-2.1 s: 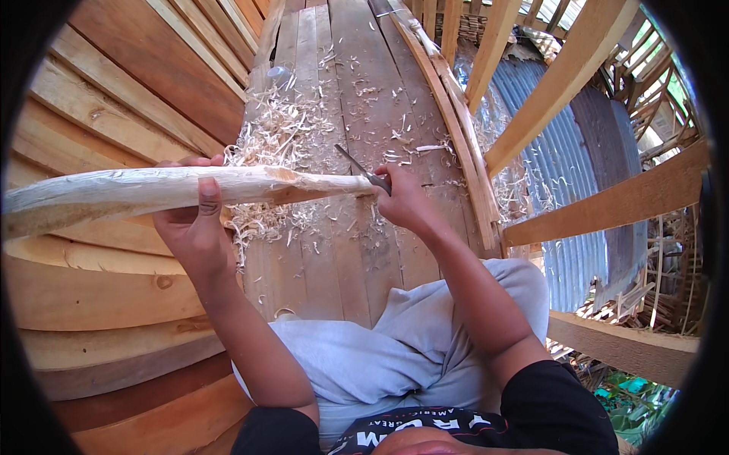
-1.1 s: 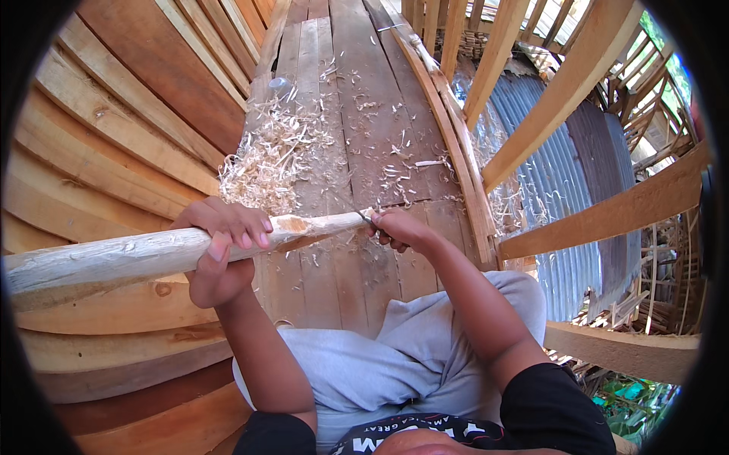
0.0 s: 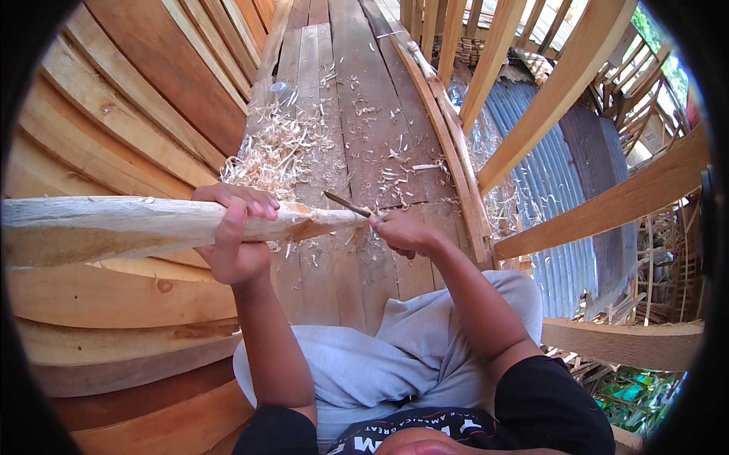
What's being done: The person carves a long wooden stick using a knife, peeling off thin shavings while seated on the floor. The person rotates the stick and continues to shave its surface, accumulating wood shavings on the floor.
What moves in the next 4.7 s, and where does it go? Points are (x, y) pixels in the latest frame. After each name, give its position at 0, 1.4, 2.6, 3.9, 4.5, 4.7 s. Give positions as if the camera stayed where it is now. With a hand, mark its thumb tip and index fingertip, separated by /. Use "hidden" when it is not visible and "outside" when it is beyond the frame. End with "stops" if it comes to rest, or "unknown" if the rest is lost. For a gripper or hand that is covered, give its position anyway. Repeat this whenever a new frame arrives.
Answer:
long wooden stick: (182, 224) (167, 199) (178, 204) (137, 204) (121, 195) (127, 174)
knife with dark handle: (362, 212) (361, 213) (369, 215) (371, 222) (346, 210) (374, 212)
left hand: (233, 209)/(232, 200) (315, 212)/(302, 204) (284, 202)/(277, 198) (298, 214)/(287, 210) (273, 209)/(260, 201) (289, 202)/(271, 189)
right hand: (373, 221)/(385, 240) (364, 216)/(373, 237) (384, 216)/(385, 225) (381, 222)/(382, 226) (365, 215)/(367, 222) (381, 217)/(384, 222)

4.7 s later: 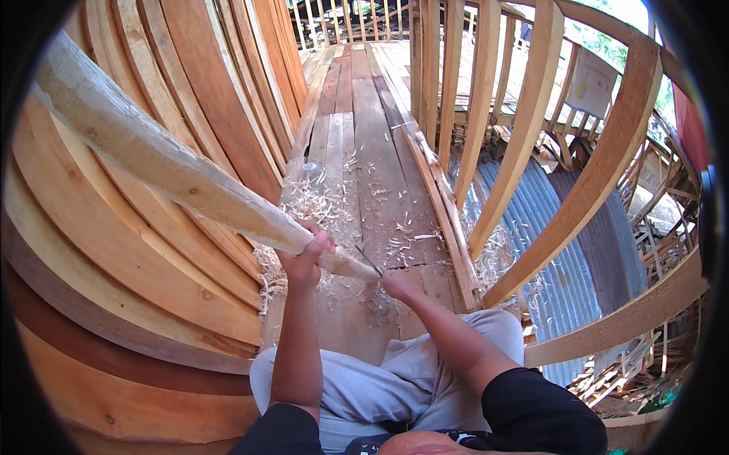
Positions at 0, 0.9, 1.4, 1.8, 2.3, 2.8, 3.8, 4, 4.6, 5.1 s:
long wooden stick: (216, 198) (215, 201) (212, 211) (213, 213) (199, 242) (223, 237) (220, 230) (222, 232) (201, 230) (228, 237)
knife with dark handle: (378, 272) (366, 267) (361, 267) (359, 267) (351, 272) (362, 269) (355, 268) (381, 274) (367, 273) (384, 284)
left hand: (322, 238)/(311, 229) (319, 239)/(310, 237) (319, 246)/(312, 242) (328, 251)/(321, 246) (280, 256)/(280, 255) (303, 247)/(298, 246) (302, 245)/(295, 243) (303, 248)/(296, 247) (279, 238)/(269, 236) (283, 236)/(275, 241)
right hand: (384, 274)/(386, 281) (376, 274)/(380, 283) (377, 280)/(379, 283) (376, 270)/(378, 282) (368, 271)/(370, 283) (371, 269)/(369, 280) (371, 276)/(374, 282) (382, 281)/(385, 283) (372, 274)/(372, 285) (382, 282)/(387, 288)

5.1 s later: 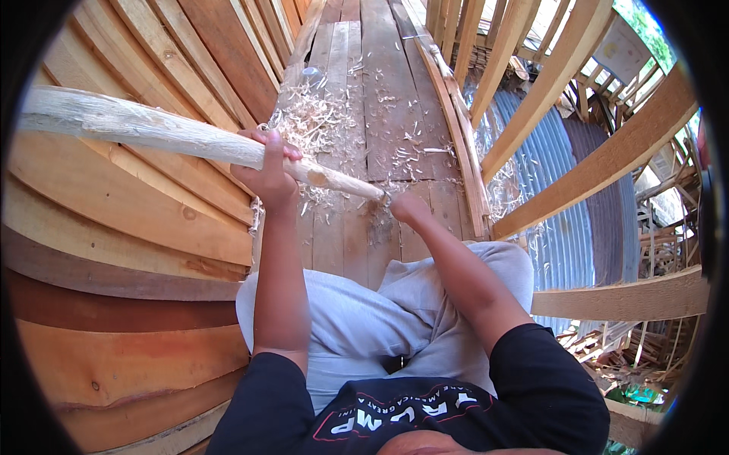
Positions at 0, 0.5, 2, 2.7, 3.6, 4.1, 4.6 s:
long wooden stick: (205, 141) (218, 125) (208, 127) (204, 114) (213, 119) (223, 127) (220, 138)
knife with dark handle: (387, 198) (377, 188) (376, 187) (363, 177) (373, 189) (371, 188) (355, 184)
left hand: (272, 134)/(262, 142) (286, 120)/(281, 130) (300, 127)/(291, 135) (312, 130)/(304, 137) (292, 128)/(285, 134) (286, 125)/(282, 133) (274, 129)/(270, 136)
right hand: (385, 196)/(390, 203) (386, 192)/(389, 201) (385, 187)/(387, 201) (378, 180)/(380, 196) stops

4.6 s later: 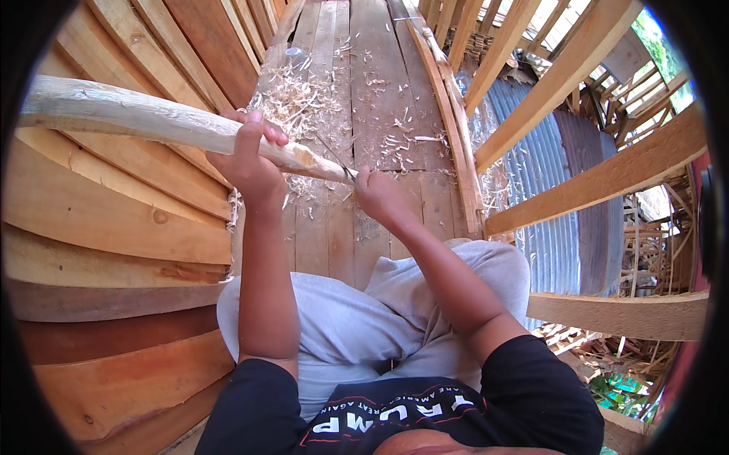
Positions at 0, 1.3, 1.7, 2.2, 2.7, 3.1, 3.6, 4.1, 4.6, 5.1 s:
long wooden stick: (194, 127) (215, 141) (206, 141) (176, 127) (173, 103) (165, 101) (166, 103) (169, 110) (172, 116) (147, 129)
knife with dark handle: (347, 173) (366, 169) (378, 186) (368, 175) (374, 177) (376, 183) (367, 176) (374, 180) (384, 171) (389, 164)
left hand: (258, 115)/(253, 123) (247, 120)/(249, 131) (251, 122)/(247, 125) (255, 117)/(251, 124) (287, 116)/(278, 118) (302, 120)/(289, 123) (297, 119)/(288, 129) (294, 118)/(286, 127) (297, 120)/(286, 126) (257, 119)/(243, 126)
right hand: (371, 173)/(373, 189) (371, 172)/(381, 199) (371, 172)/(387, 193) (375, 171)/(380, 195) (372, 172)/(378, 199) (373, 173)/(385, 193) (369, 170)/(373, 195) (371, 170)/(383, 192) (383, 166)/(395, 188) (391, 159)/(403, 187)

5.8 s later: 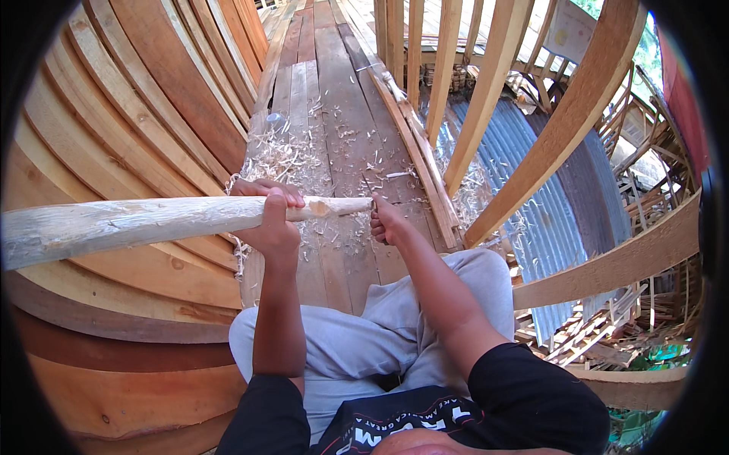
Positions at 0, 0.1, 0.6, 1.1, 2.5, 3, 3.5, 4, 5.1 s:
long wooden stick: (191, 216) (198, 220) (193, 207) (190, 200) (170, 193) (175, 202) (185, 204) (181, 201) (177, 205)
knife with dark handle: (374, 201) (373, 201) (380, 178) (458, 136) (417, 180) (408, 185) (405, 191) stops
handful of wood shavings: hidden hidden (373, 180) (373, 180) (373, 180) (373, 180) (366, 177) (354, 199) (349, 214)
left hand: (277, 189)/(263, 195) (285, 190)/(269, 196) (255, 189)/(245, 193) (257, 188)/(248, 192) (230, 188)/(225, 195) (212, 193)/(209, 201) (211, 191)/(208, 197) (210, 191)/(207, 196) (204, 194)/(200, 199)
right hand: (374, 193)/(381, 215) (373, 194)/(377, 216) (377, 177)/(385, 202) (456, 139)/(455, 169) (412, 186)/(421, 173) (414, 201)/(418, 193) (370, 178)/(374, 157) (354, 216)/(363, 194) (356, 231)/(366, 189)

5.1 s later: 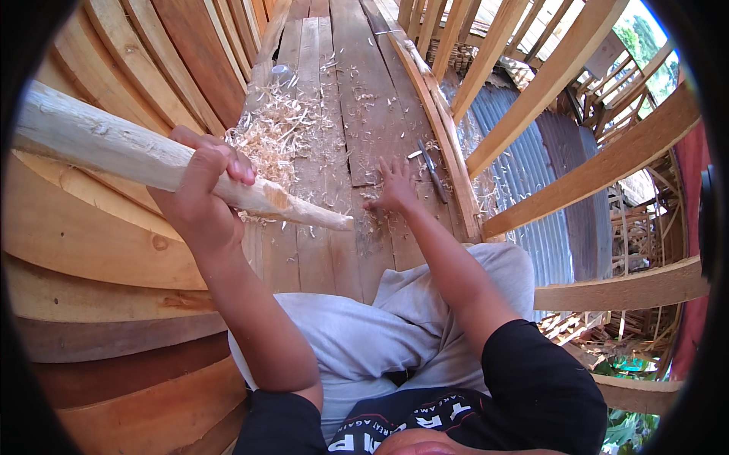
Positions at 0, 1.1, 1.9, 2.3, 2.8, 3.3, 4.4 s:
long wooden stick: (171, 165) (170, 157) (170, 143) (170, 155) stops
handful of wood shavings: (379, 190) (386, 211) (429, 160) (464, 175) hidden hidden hidden
right hand: (369, 206)/(384, 161) (383, 209)/(382, 212) (424, 163)/(416, 154) (464, 184)/(462, 185) (451, 173)/(452, 170) (374, 174)/(370, 154) (371, 231)/(356, 208)

